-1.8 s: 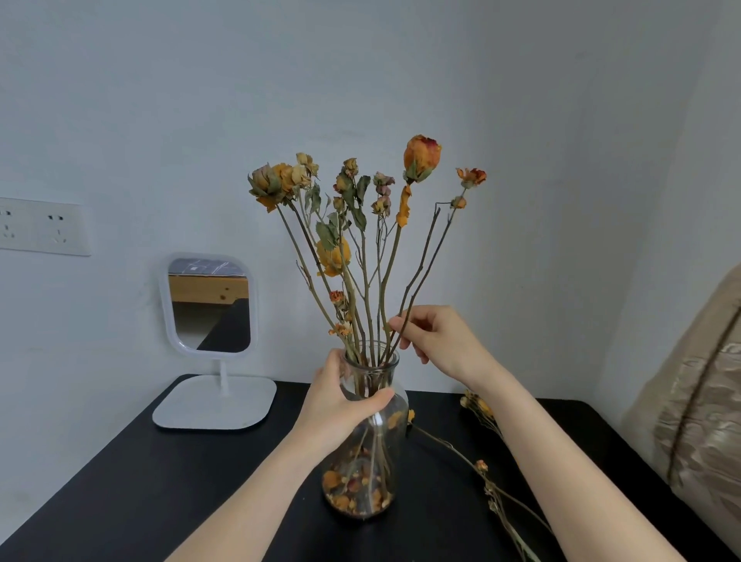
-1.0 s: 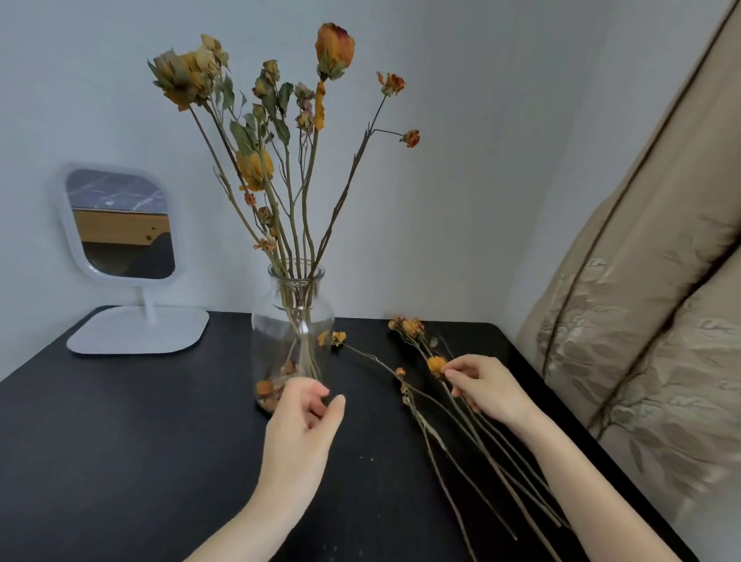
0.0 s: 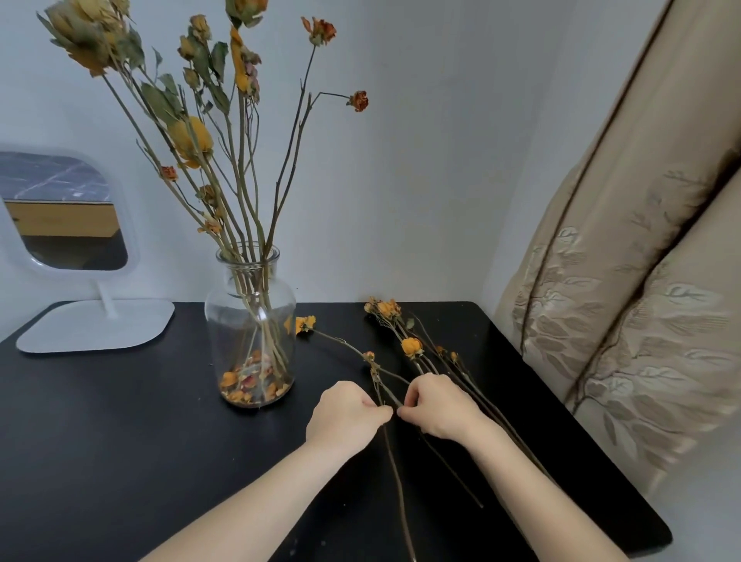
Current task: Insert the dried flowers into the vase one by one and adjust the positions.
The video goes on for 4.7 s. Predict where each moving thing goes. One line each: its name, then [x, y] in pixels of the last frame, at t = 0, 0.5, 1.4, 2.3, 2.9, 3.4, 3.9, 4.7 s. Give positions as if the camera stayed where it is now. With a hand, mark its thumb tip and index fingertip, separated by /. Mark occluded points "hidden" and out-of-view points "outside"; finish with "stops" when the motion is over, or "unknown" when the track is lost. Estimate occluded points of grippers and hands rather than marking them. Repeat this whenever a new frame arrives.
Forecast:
long dried stem with small red-orange roses: [390, 452] [361, 449] [351, 451] [324, 412] [180, 246] [124, 73] [219, 205] [246, 267]
long-stemmed large orange dried rose: [399, 378] [399, 378] [404, 374] [424, 342] [416, 270] [382, 240] [384, 254] [385, 234]
short dried stem with small bud and narrow leaf: [426, 440] [419, 399] [372, 399] stops
left hand: [387, 407]/[370, 427] [372, 406]/[357, 428] [362, 399]/[357, 422] [331, 374]/[339, 393] [190, 252]/[192, 250] [129, 76]/[131, 68] [213, 191]/[216, 190] [202, 206]/[201, 188]
right hand: [396, 408]/[402, 413] [402, 389]/[406, 394] [395, 375]/[404, 370] [416, 338]/[413, 345] [407, 258]/[397, 269] [371, 223]/[360, 235] [374, 237]/[362, 250] [377, 222]/[363, 234]

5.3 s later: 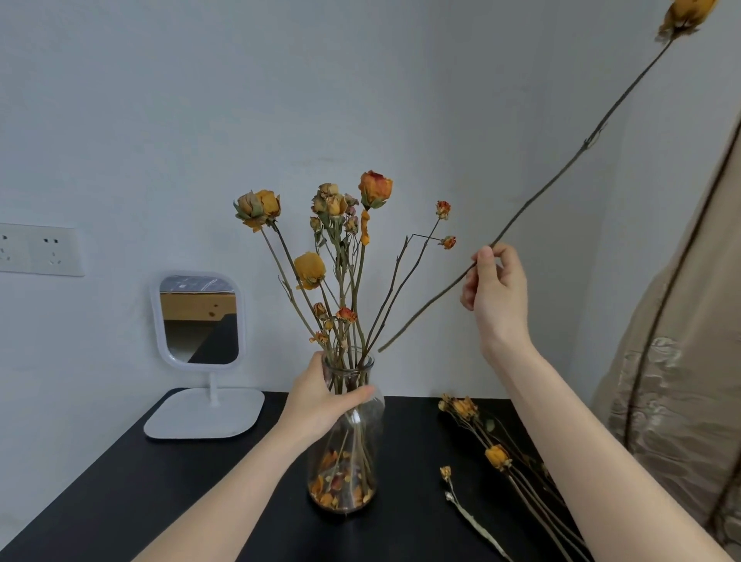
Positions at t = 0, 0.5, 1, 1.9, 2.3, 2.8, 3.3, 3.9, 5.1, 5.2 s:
long-stemmed large orange dried rose: [533, 199] [456, 203] [374, 284] [389, 305] [396, 309] [392, 323] stops
short dried stem with small bud and narrow leaf: [479, 530] [479, 530] [479, 530] [479, 530] [479, 530] [479, 530] [479, 530] [503, 556] [400, 492] [367, 463]
short-stemmed round yellow dried rose: [540, 510] [540, 510] [540, 510] [540, 510] [540, 510] [540, 510] [540, 510] [603, 547] [569, 482] [545, 471]
left hand: [378, 384]/[350, 353] [368, 388]/[350, 359] [367, 387]/[348, 359] [369, 385]/[348, 360] [379, 379]/[345, 358] [379, 387]/[329, 357] [457, 525]/[446, 551] [484, 513]/[463, 524] [396, 465]/[396, 469] [363, 442]/[365, 445]
right hand: [487, 250]/[474, 261] [420, 257]/[411, 269] [363, 315]/[364, 318] [379, 310]/[375, 319] [386, 309]/[382, 321] [412, 343]/[408, 341] [535, 476]/[533, 476] [548, 504]/[559, 507] [514, 412]/[517, 426] [501, 398]/[510, 417]

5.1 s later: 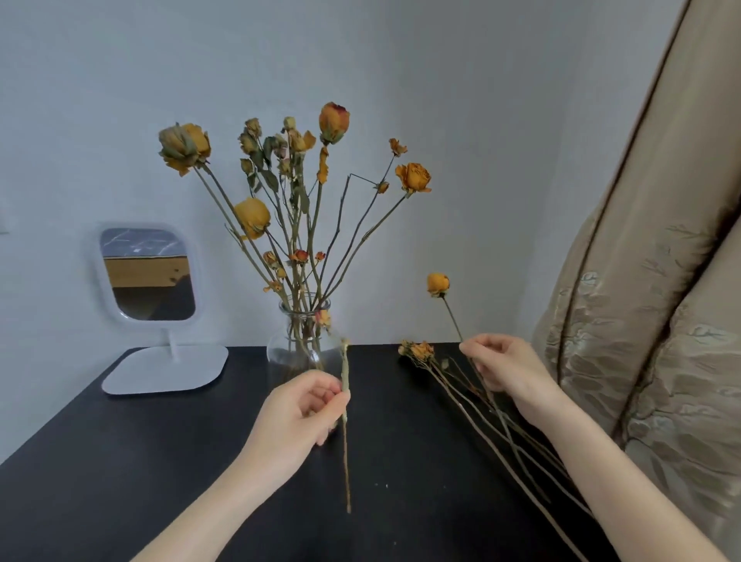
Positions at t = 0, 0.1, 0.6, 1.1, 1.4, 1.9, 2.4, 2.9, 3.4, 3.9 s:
clear glass vase: [303, 362] [303, 362] [303, 362] [303, 362] [303, 362] [303, 362] [308, 378] [302, 383] [300, 381] [298, 378]
short dried stem with small bud and narrow leaf: [345, 411] [312, 386] [207, 229] [281, 273] [294, 303] [307, 329] [307, 360] stops
short-stemmed round yellow dried rose: [480, 380] [461, 369] [400, 372] [410, 372] [405, 370] [403, 371] [409, 275] [415, 235] [387, 225] [329, 252]
left hand: [348, 394]/[348, 398] [315, 375]/[317, 378] [227, 233]/[225, 233] [288, 263]/[287, 259] [307, 283]/[304, 278] [316, 298]/[309, 276] [335, 324]/[296, 303] [327, 338]/[310, 310] [325, 335]/[299, 300] [325, 333]/[301, 308]
right hand: [459, 345]/[461, 357] [448, 333]/[454, 349] [401, 321]/[397, 329] [408, 327]/[404, 333] [403, 327]/[399, 332] [397, 329]/[394, 335] [427, 262]/[420, 266] [447, 226]/[436, 236] [409, 205]/[403, 219] [329, 228]/[331, 242]

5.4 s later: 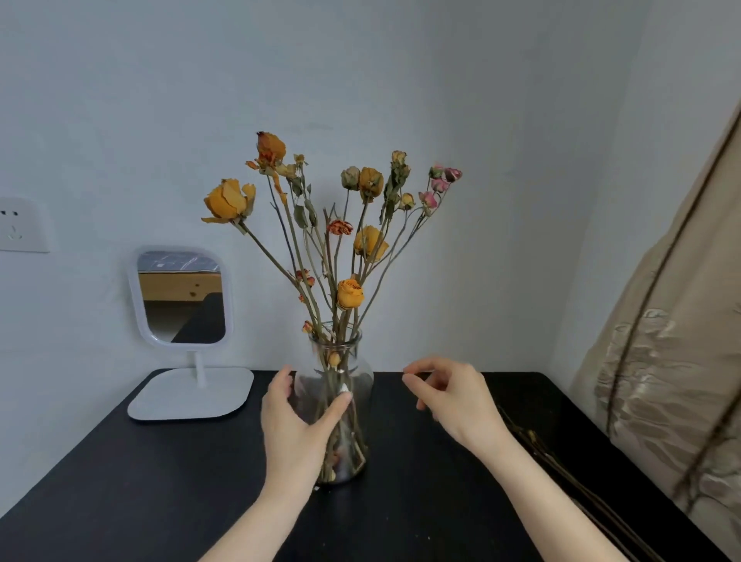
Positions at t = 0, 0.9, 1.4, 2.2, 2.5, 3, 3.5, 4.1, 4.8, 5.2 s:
leafy dried spray of cream roses: hidden [535, 473] [521, 467] [433, 384] [389, 363] [374, 406] [380, 150] [360, 146] [370, 271] [360, 288]
tan dried rose on a bent stem: hidden [567, 487] [570, 474] [529, 422] [519, 402] [518, 365] [512, 373] [510, 383] [507, 391] [501, 391]
left hand: [351, 394]/[292, 360] [534, 464]/[518, 483] [517, 454]/[511, 464] [433, 379]/[438, 401] [389, 366]/[391, 388] [374, 411]/[365, 444] [373, 242]/[376, 255] [355, 213]/[358, 228] [384, 258]/[376, 282] [371, 252]/[369, 258]
right hand: [404, 374]/[401, 370] [553, 486]/[555, 492] [555, 471]/[552, 481] [512, 408]/[503, 412] [503, 385]/[493, 387] [502, 338]/[483, 343] [497, 353]/[482, 357] [491, 365]/[479, 369] [490, 377]/[478, 381] [485, 379]/[475, 384]

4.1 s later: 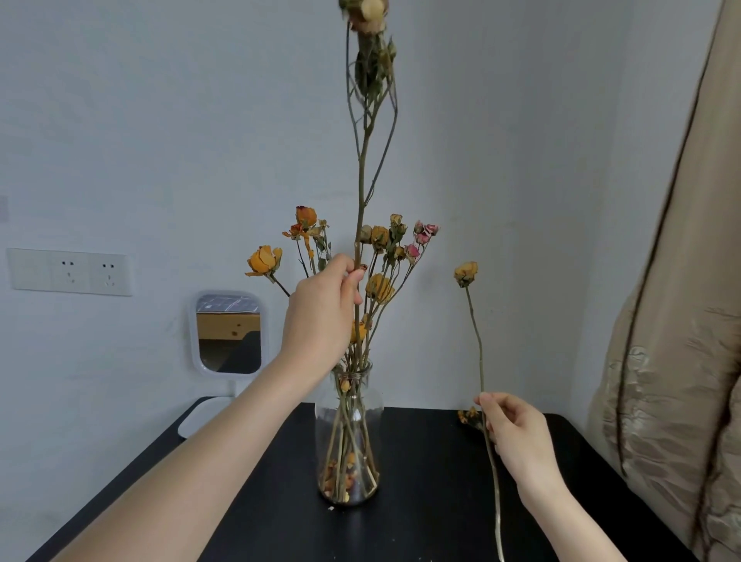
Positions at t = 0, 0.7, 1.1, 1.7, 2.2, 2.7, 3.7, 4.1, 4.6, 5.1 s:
leafy dried spray of cream roses: [360, 220] [374, 311] [367, 325] [368, 322] [372, 317] stops
tan dried rose on a bent stem: [483, 403] [483, 412] [479, 414] [474, 415] [467, 405] [464, 305] [397, 275] [380, 296] [369, 325] [361, 310]
left hand: [357, 267]/[361, 277] [385, 300]/[379, 319] [374, 295]/[374, 300] [371, 289]/[374, 296] [375, 371]/[363, 375] [370, 393]/[355, 364] [379, 385]/[356, 364] stops
right hand: [481, 394]/[471, 397] [482, 405]/[471, 408] [478, 407]/[469, 411] [471, 409]/[462, 412] [467, 394]/[455, 401] [457, 312]/[443, 320] [374, 312]/[374, 317] [372, 280]/[375, 282] [362, 308]/[365, 308] [359, 292]/[361, 296]

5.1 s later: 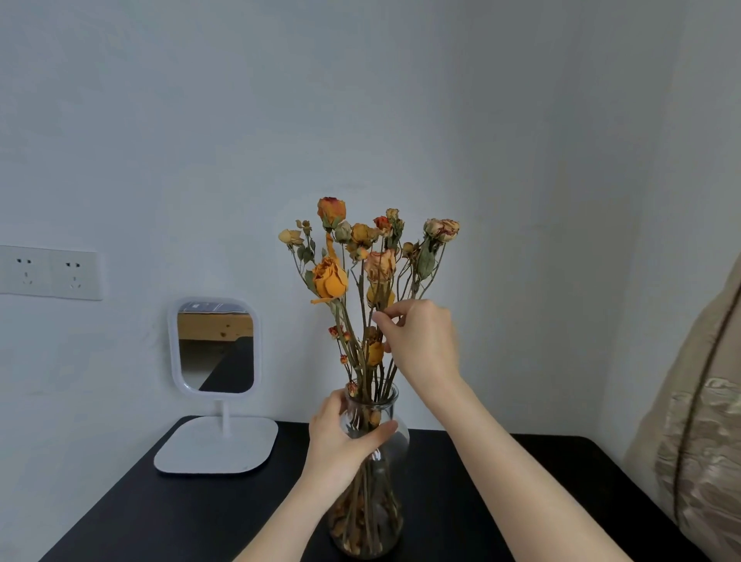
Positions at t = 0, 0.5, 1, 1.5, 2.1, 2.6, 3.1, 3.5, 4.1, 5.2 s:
tan dried rose on a bent stem: [377, 327] [384, 340] [372, 346] stops
dried spray of small yellow buds with one leaf: [558, 501] [558, 501] [558, 501] [558, 501] outside outside [588, 525] [537, 495] [398, 240] [369, 296]
dried stem with a single tiny orange bud: hidden hidden hidden outside outside outside [659, 555] [590, 522] [518, 484] [485, 483]
left hand: [398, 418]/[366, 386] [396, 424]/[372, 394] [379, 428]/[362, 392] [430, 558]/[410, 531] [628, 554]/outside [592, 541]/[594, 558] [559, 482]/[576, 505] [521, 462]/[535, 493] [395, 293]/[399, 311] [370, 314]/[372, 329]
right hand: [377, 305]/[378, 309] [383, 326]/[388, 315] [474, 418]/[475, 422] [614, 524]/[616, 531] outside outside [638, 524]/[641, 539] [575, 489]/[575, 509] [506, 452]/[506, 479] [477, 464]/[474, 476]

